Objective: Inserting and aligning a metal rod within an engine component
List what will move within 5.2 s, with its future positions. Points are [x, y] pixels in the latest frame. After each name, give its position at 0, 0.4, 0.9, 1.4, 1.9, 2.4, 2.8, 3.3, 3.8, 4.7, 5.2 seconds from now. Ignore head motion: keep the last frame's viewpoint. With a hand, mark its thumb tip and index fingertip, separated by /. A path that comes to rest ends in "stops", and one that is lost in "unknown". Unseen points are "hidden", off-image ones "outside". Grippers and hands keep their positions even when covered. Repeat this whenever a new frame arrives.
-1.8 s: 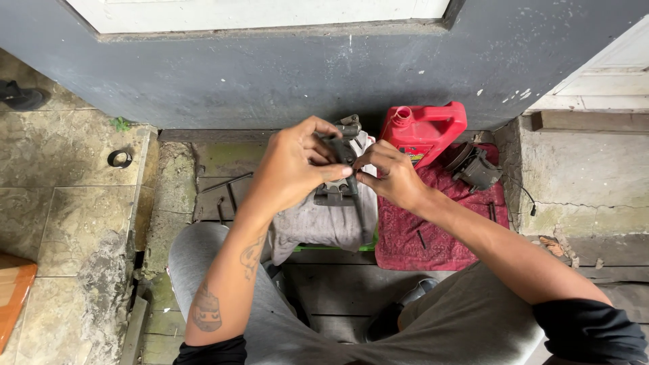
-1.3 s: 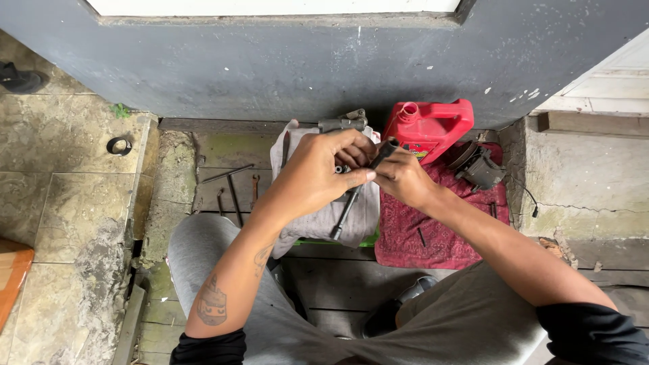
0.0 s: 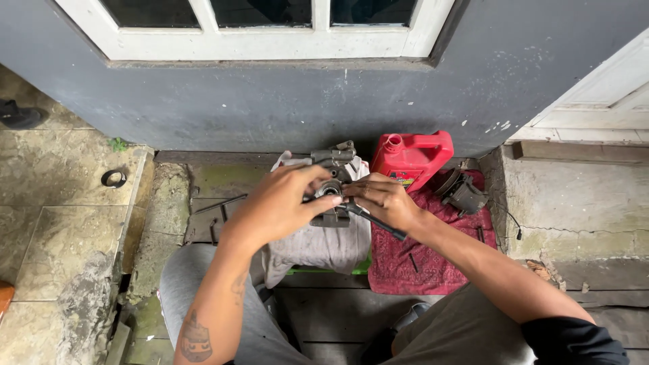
black T-handle socket wrench: [355, 209] [357, 199] [365, 213] [356, 201] [350, 201] [355, 206] [351, 200] [358, 205] [358, 209] [338, 203] [351, 206]
left hand: [330, 204]/[325, 180] [363, 202]/[352, 164] [359, 227]/[376, 236] [341, 214]/[367, 177] [354, 201]/[365, 203] [358, 211]/[363, 212] [365, 208]/[347, 158] [353, 214]/[366, 214] [367, 213]/[361, 147] [371, 225]/[395, 218] [356, 209]/[365, 188]
right hand: [354, 197]/[348, 193] [355, 195]/[359, 194] [352, 203]/[351, 198] [361, 193]/[363, 194] [358, 191]/[355, 187] [346, 194]/[348, 186] [352, 192]/[350, 186] [352, 196]/[355, 189] [354, 194]/[357, 192] [345, 195]/[340, 186] [348, 215]/[343, 172]

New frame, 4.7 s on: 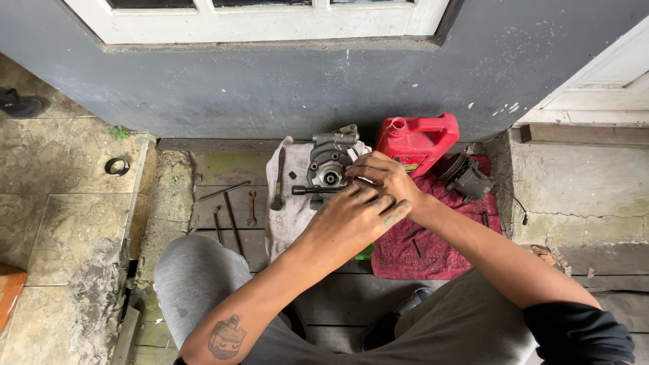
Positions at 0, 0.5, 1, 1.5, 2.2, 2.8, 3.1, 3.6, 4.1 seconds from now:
black T-handle socket wrench: [345, 191] [358, 194] [368, 194] [367, 192] [365, 194] [358, 192] [360, 200] [355, 181] [353, 192]
left hand: [378, 213]/[403, 206] [363, 197]/[372, 175] [371, 202]/[377, 174] [359, 178]/[315, 112] [363, 189]/[371, 184] [348, 197]/[364, 186] [341, 195]/[341, 184] [361, 187]/[349, 147] [342, 196]/[356, 184]
right hand: [352, 182]/[347, 173] [354, 203]/[351, 159] [353, 193]/[357, 128] [355, 197]/[358, 130] [359, 195]/[356, 132] [351, 195]/[353, 136] stops

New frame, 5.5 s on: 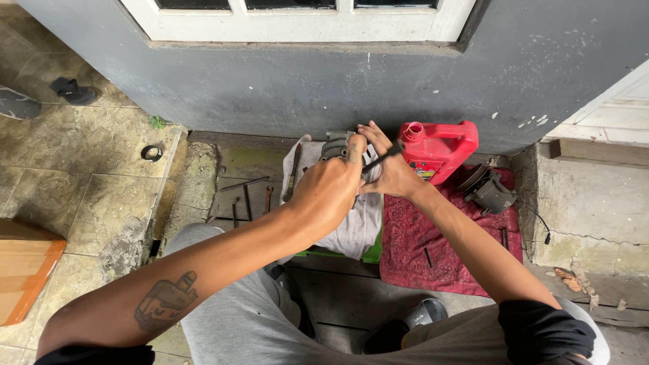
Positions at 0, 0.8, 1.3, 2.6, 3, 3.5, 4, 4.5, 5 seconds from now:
left hand: [353, 183]/[352, 147] [340, 186]/[344, 191] [349, 185]/[356, 168] [343, 187]/[354, 174] [346, 183]/[340, 179] [350, 186]/[357, 175] [352, 185]/[348, 179] [350, 193]/[356, 180] [361, 192]/[345, 188]

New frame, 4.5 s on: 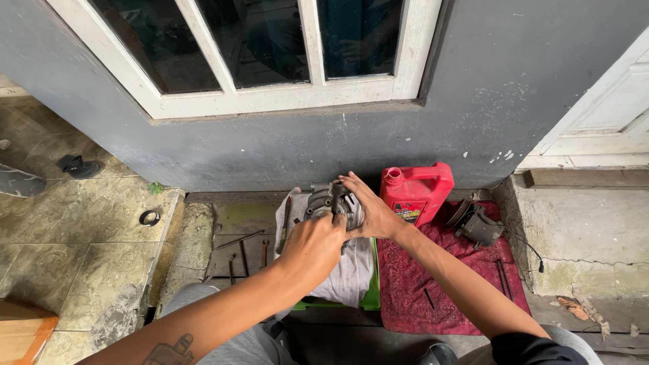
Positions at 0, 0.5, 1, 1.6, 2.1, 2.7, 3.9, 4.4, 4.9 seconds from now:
black T-handle socket wrench: [333, 228] [332, 229] [326, 226] [330, 228] [333, 233] [334, 222] [335, 220] [334, 214] [330, 226]
left hand: [331, 236]/[335, 224] [342, 235]/[328, 232] [322, 235]/[331, 222] [339, 227]/[344, 189] [323, 245]/[336, 232] [337, 229]/[341, 219] [329, 232]/[329, 219] [332, 224]/[353, 186] [325, 235]/[330, 224]

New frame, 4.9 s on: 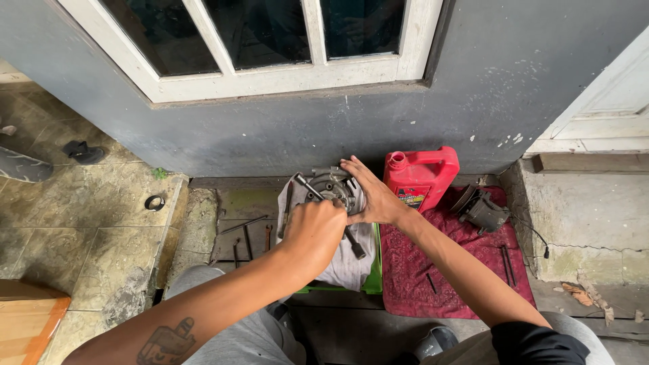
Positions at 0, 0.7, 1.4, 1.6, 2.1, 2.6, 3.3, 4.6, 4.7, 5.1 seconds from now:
left hand: [327, 222]/[332, 210] [345, 218]/[341, 209] [342, 216]/[326, 203] [339, 209]/[341, 181] [324, 223]/[324, 224] [345, 216]/[350, 207] [347, 219]/[334, 211] [332, 219]/[340, 201] [336, 224]/[340, 209] [332, 211]/[338, 203]

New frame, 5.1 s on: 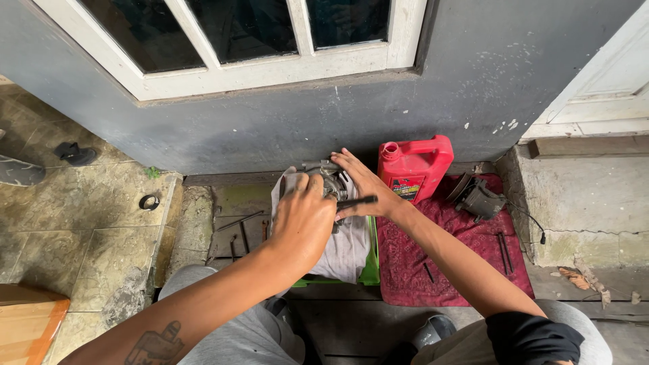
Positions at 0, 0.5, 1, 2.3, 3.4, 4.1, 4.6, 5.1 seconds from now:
black T-handle socket wrench: [322, 208] [323, 204] [324, 206] [322, 197] [315, 205] [321, 196] [255, 210] [274, 225]
left hand: [322, 203]/[328, 194] [326, 209]/[331, 200] [316, 200]/[317, 200] [328, 200]/[332, 181] [330, 202]/[309, 166] [322, 180]/[316, 206] [272, 188]/[279, 186] [286, 227]/[294, 221]
right hand: [335, 223]/[333, 157] [335, 222]/[333, 157] [334, 222]/[333, 157] [334, 220]/[334, 157] [341, 213]/[331, 157] [341, 211]/[331, 157] [340, 212]/[331, 157] [348, 199]/[334, 157]

